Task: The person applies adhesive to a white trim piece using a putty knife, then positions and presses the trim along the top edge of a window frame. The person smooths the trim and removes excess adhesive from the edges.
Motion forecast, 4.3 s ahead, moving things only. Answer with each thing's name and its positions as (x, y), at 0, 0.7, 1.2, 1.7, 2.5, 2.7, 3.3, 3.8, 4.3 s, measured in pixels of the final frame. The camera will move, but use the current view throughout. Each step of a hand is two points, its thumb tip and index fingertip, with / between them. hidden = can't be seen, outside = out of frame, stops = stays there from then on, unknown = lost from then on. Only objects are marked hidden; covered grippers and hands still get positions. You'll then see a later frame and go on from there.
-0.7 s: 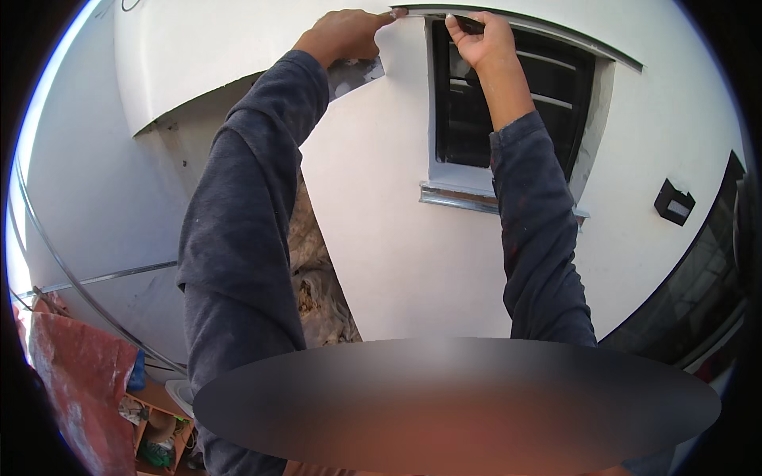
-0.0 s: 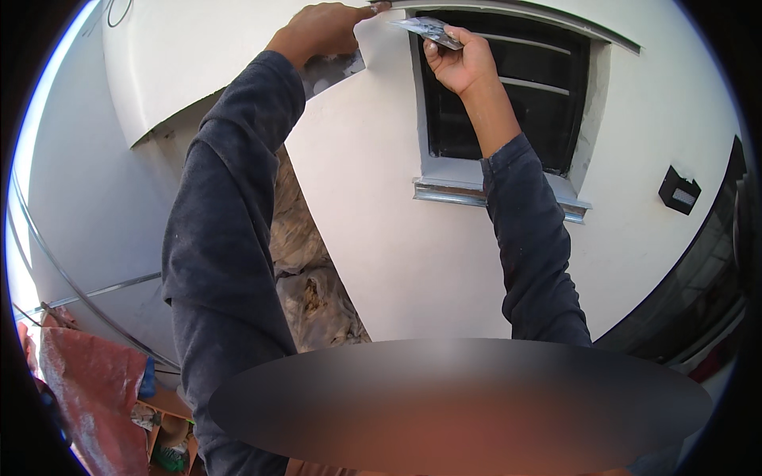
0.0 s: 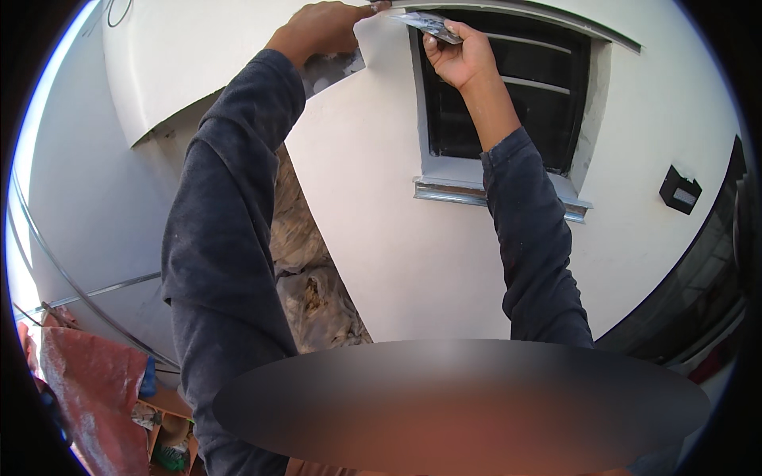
rectangular metal putty scraper: (332, 69) (323, 71) (366, 212) (334, 233) (324, 96) (324, 86) (322, 73) (321, 74) (317, 78)
putty-smeared metal scraper: (429, 26) (512, 81) (384, 251) (404, 199) (432, 40) (432, 25) (462, 13) (451, 21) (493, 36)
left hand: (344, 38)/(378, 7) (335, 36)/(370, 3) (343, 213)/(349, 201) (311, 179)/(313, 151) (333, 53)/(357, 23) (345, 41)/(368, 1) (347, 30)/(368, 8) (348, 30)/(365, 10) (346, 30)/(361, 13)
right hand: (449, 21)/(437, 20) (539, 76)/(527, 70) (408, 261)/(374, 256) (439, 198)/(402, 192) (452, 31)/(440, 30) (446, 18)/(446, 21) (460, 3)/(441, 2) (450, 15)/(444, 13) (504, 34)/(488, 28)

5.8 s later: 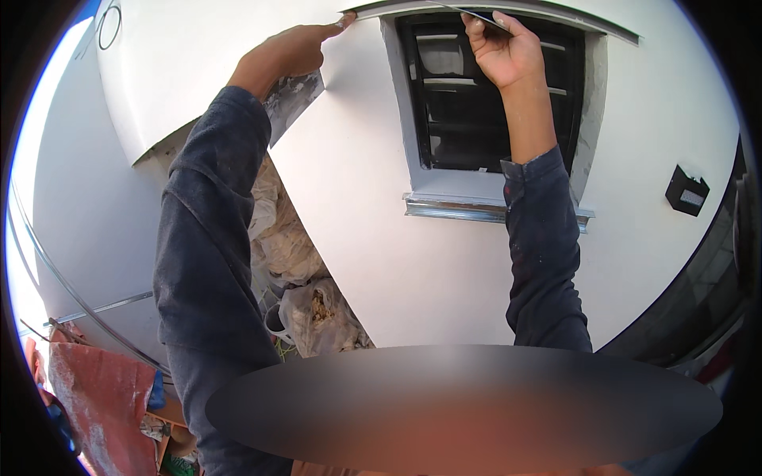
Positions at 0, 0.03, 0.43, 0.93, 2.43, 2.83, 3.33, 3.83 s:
rectangular metal putty scraper: (290, 100) (291, 100) (289, 109) (407, 261) (478, 274) (451, 270) stops
putty-smeared metal scraper: (479, 19) (488, 18) (561, 156) (463, 275) (479, 406) (545, 310) (518, 310) (502, 359)
left hand: (299, 51)/(341, 22) (298, 50)/(342, 20) (292, 62)/(326, 23) (394, 237)/(396, 213) (492, 243)/(495, 243) (457, 233)/(459, 239) (452, 237)/(454, 240) (453, 238)/(455, 241)
right hand: (495, 14)/(482, 11) (512, 17)/(495, 12) (594, 155)/(584, 136) (482, 300)/(448, 289) (490, 399)/(484, 400) (557, 283)/(553, 290) (520, 287)/(518, 293) (504, 349)/(503, 353)

